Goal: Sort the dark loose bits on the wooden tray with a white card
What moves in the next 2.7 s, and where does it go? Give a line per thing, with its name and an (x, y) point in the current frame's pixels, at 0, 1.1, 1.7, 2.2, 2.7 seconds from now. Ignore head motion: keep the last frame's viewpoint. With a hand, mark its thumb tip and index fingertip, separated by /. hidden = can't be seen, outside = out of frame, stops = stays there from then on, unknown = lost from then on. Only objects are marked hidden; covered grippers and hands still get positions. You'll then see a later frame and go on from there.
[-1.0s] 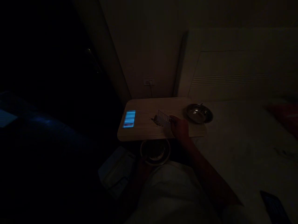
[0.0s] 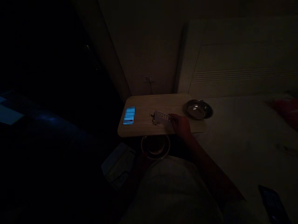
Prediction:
white printed card: (163, 119) (161, 123) (160, 126) stops
right hand: (171, 119)/(167, 115) (170, 124)/(166, 121) (170, 125)/(165, 122) stops

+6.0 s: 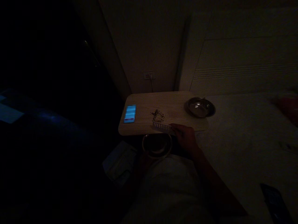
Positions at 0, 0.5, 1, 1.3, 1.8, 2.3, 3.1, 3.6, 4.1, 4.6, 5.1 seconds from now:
white printed card: (163, 128) (165, 128) (165, 128) (163, 130) (165, 126) (160, 126) (160, 132) (172, 124) (170, 115) (171, 117) (167, 118)
right hand: (174, 129)/(169, 126) (177, 129)/(172, 125) (175, 130)/(170, 126) (174, 132)/(168, 128) (176, 128)/(170, 123) (170, 127)/(164, 123) (170, 129)/(166, 125) (180, 121)/(178, 118) (178, 114)/(177, 111) (179, 116)/(177, 113) (175, 117)/(174, 113)

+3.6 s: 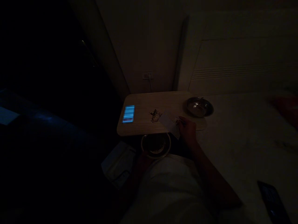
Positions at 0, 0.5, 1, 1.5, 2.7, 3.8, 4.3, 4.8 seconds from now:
white printed card: (170, 124) (168, 115) (170, 117) (166, 118) (165, 118) (167, 121) (167, 122) (170, 123)
right hand: (178, 121)/(176, 117) (176, 113)/(175, 110) (177, 116)/(175, 112) (174, 116)/(172, 113) (173, 117)/(171, 114) (175, 121)/(172, 117) (174, 121)/(171, 118) (178, 121)/(177, 118)

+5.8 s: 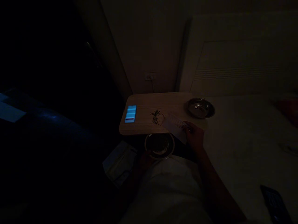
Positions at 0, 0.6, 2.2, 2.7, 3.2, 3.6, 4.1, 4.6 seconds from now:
white printed card: (175, 127) (171, 128) (172, 121) (172, 116) (170, 117) (167, 116) (167, 111) (156, 102)
right hand: (184, 126)/(183, 123) (181, 127)/(179, 123) (180, 121)/(178, 117) (179, 116)/(178, 113) (177, 118)/(176, 114) (174, 118)/(173, 114) (174, 108)/(173, 105) (164, 100)/(162, 97)

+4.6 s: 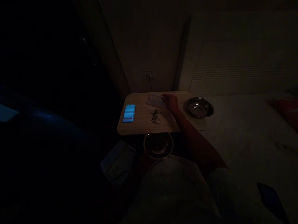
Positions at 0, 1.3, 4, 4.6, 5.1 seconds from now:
white printed card: (155, 101) (156, 119) (170, 121) (167, 119) (163, 117)
right hand: (163, 99)/(161, 96) (165, 115)/(163, 116) (177, 119)/(176, 116) (175, 116)/(173, 112) (170, 113)/(168, 109)

